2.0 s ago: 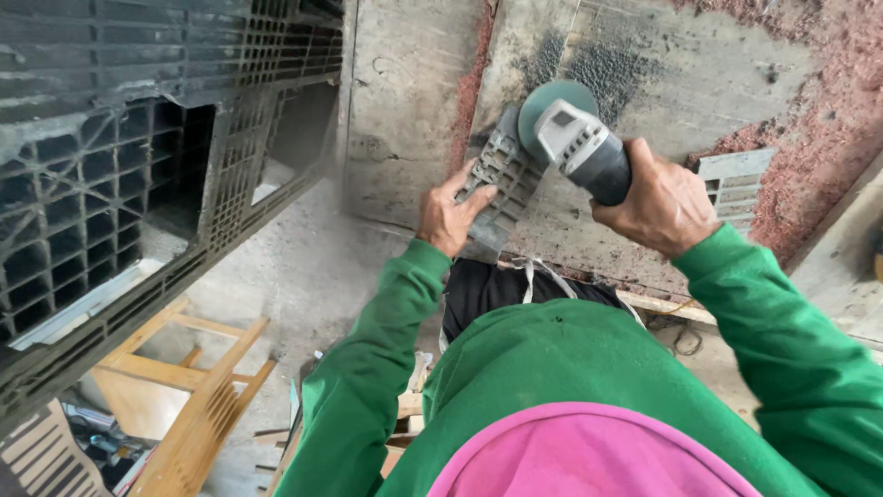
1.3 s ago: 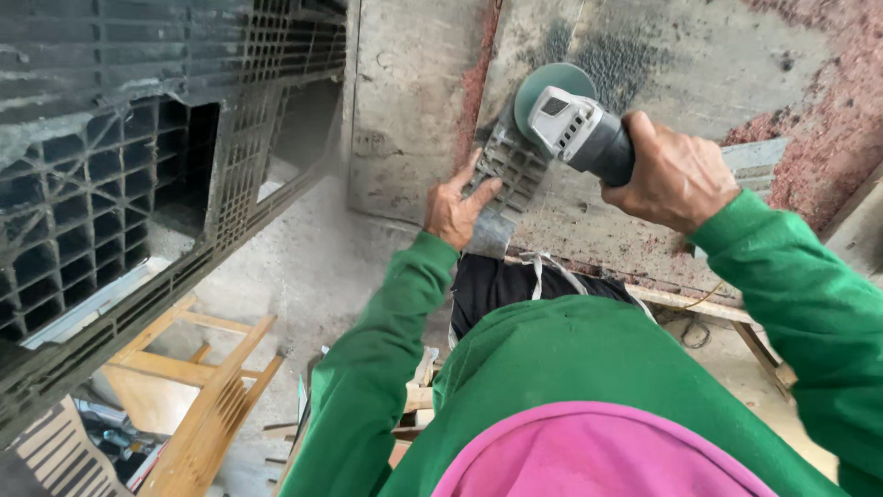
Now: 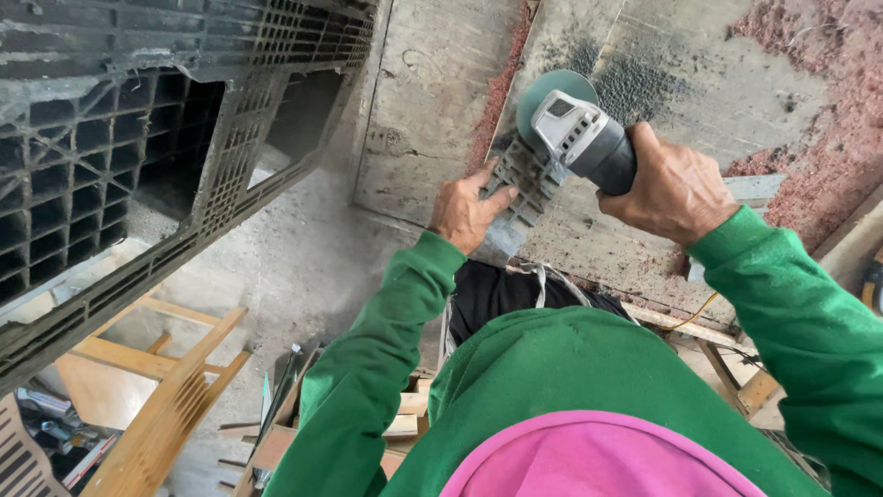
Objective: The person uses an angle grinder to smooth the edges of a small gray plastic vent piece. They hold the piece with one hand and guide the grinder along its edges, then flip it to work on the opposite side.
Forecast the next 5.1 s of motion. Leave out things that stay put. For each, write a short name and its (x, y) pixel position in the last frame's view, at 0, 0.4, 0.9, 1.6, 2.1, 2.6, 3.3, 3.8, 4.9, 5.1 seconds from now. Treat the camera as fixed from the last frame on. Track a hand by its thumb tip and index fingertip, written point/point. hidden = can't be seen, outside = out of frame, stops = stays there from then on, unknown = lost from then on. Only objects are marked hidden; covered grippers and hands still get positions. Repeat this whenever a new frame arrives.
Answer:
angle grinder with teal disc: (585, 139) (584, 139) (586, 133) (600, 141) (601, 143) (603, 149) (723, 202) (687, 242) (608, 296) (607, 294)
gray plastic vent piece: (520, 186) (521, 186) (519, 182) (517, 181) (515, 177) (518, 174) (511, 164) (485, 151) (500, 195) (508, 183)
left hand: (516, 190)/(495, 156) (514, 192)/(494, 157) (509, 189)/(493, 158) (509, 185)/(491, 153) (504, 186)/(487, 154) (505, 182)/(493, 150) (482, 170)/(459, 128) (473, 191)/(422, 125) (451, 230)/(494, 176) (472, 224)/(495, 158)
right hand: (607, 194)/(636, 147) (609, 192)/(634, 145) (608, 189)/(636, 137) (621, 199)/(645, 148) (620, 207)/(643, 149) (629, 204)/(649, 149) (679, 244)/(716, 207) (646, 276)/(664, 257) (563, 313)/(594, 298) (561, 315)/(587, 296)

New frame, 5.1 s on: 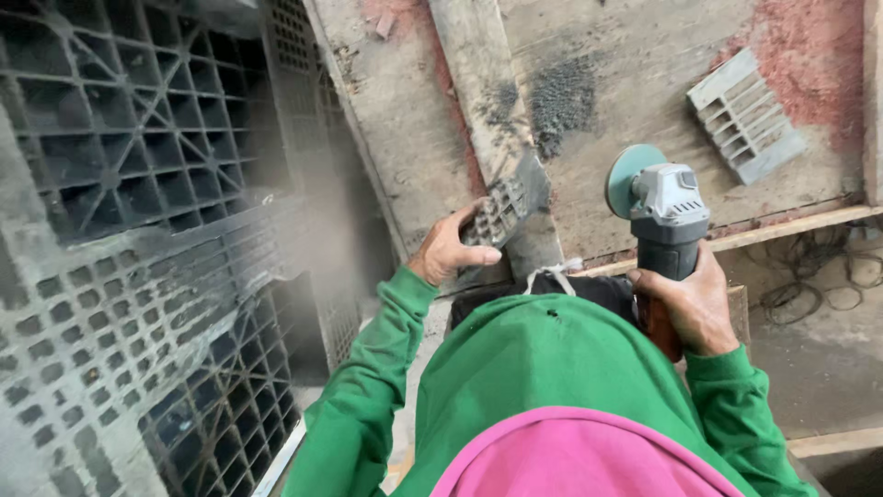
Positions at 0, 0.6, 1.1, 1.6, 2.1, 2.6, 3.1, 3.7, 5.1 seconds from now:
angle grinder with teal disc: (668, 229) (611, 217) (595, 221) (592, 219) (593, 223) (592, 222) (594, 219) (591, 218) (594, 197)
gray plastic vent piece: (506, 208) (500, 183) (504, 183) (503, 181) (506, 180) (506, 179) (506, 182) stops
left hand: (493, 254)/(493, 197) (494, 237)/(456, 156) (499, 240)/(463, 157) (499, 242)/(462, 160) (503, 239)/(463, 160) (499, 240)/(463, 158) (498, 240)/(463, 159) (499, 240)/(463, 160) (509, 245)/(465, 171)
right hand: (635, 273)/(656, 242) (603, 266)/(631, 234) (590, 268)/(621, 233) (588, 265)/(619, 230) (589, 266)/(617, 231) (589, 269)/(617, 233) (589, 264)/(619, 225) (589, 265)/(617, 225) (595, 248)/(626, 212)

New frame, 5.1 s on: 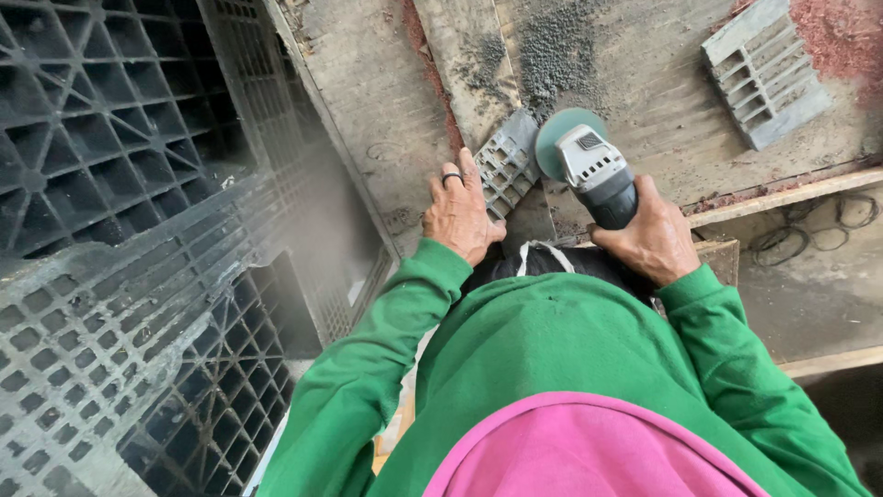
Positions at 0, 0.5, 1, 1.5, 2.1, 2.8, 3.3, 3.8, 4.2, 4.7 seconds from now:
angle grinder with teal disc: (597, 177) (586, 174) (587, 181) (610, 198) (585, 184) (599, 185) (592, 183) (598, 189) (592, 183) (593, 180)
right hand: (597, 231)/(631, 193) (589, 230)/(625, 191) (596, 235)/(625, 187) (611, 246)/(644, 195) (596, 231)/(618, 177) (604, 234)/(632, 183) (601, 237)/(631, 191) (604, 240)/(635, 196) (609, 235)/(631, 186) (609, 234)/(636, 186)

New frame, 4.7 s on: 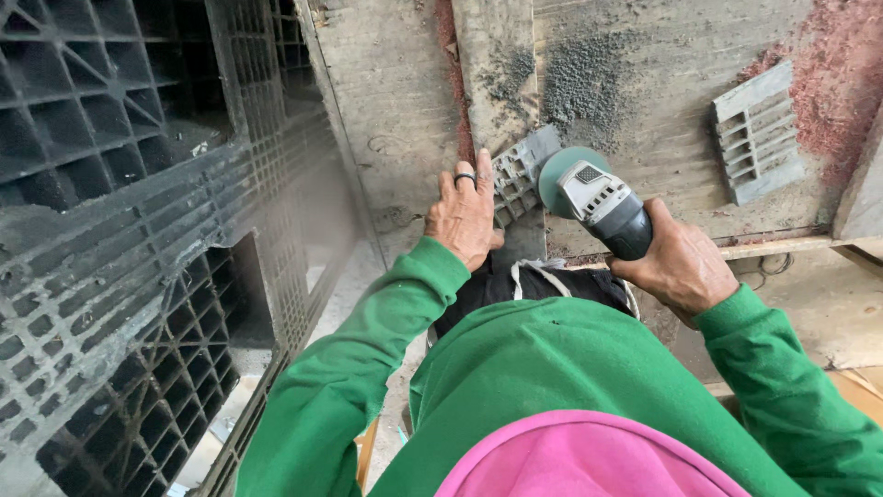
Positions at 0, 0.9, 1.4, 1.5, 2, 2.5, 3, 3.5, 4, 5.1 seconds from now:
angle grinder with teal disc: (604, 207) (601, 192) (598, 176) (598, 186) (614, 200) (623, 196) (604, 204) (606, 190) (603, 184) (601, 167)
right hand: (615, 263)/(644, 219) (617, 248)/(645, 197) (619, 236)/(649, 192) (619, 243)/(647, 193) (624, 255)/(655, 214) (632, 250)/(665, 205) (618, 260)/(649, 215) (620, 254)/(653, 208) (621, 244)/(652, 196) (613, 227)/(647, 178)

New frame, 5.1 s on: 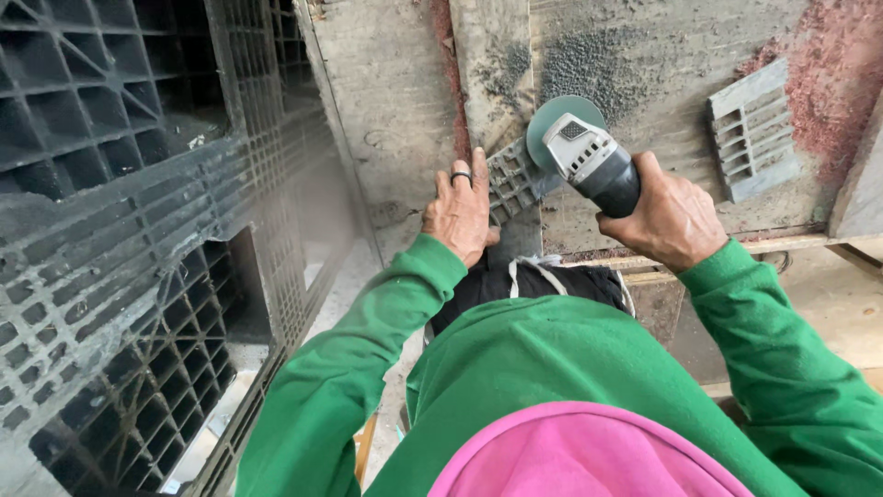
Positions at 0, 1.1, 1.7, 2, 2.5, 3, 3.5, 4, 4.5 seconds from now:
angle grinder with teal disc: (592, 163) (582, 170) (606, 175) (588, 185) (597, 181) (599, 184) (602, 189) (599, 183) (599, 203)
right hand: (603, 222)/(637, 174) (595, 228)/(622, 175) (611, 233)/(646, 185) (597, 244)/(627, 193) (606, 236)/(634, 185) (606, 238)/(637, 189) (603, 245)/(639, 202) (605, 246)/(639, 208) (602, 254)/(636, 214)

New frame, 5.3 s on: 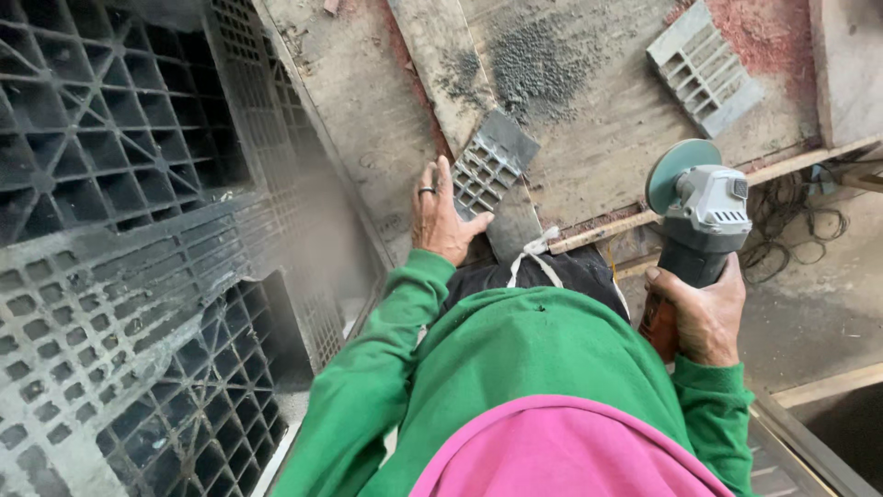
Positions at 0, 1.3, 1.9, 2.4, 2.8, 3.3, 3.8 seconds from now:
angle grinder with teal disc: (701, 235) (771, 158) (744, 166) (734, 169) (719, 163) (704, 152) (642, 166)
gray plastic vent piece: (487, 167) (502, 209) (537, 265) (520, 275) (521, 251) (527, 230) (490, 214)
left hand: (491, 218)/(438, 156) (530, 236)/(472, 200) (592, 314)/(507, 247) (542, 312)/(524, 255) (528, 274)/(530, 245) (535, 250)/(511, 230) (503, 238)/(452, 216)
right hand: (652, 272)/(685, 247) (757, 214)/(764, 181) (734, 222)/(742, 187) (720, 225)/(734, 191) (709, 218)/(721, 183) (696, 209)/(707, 173) (655, 221)/(659, 181)

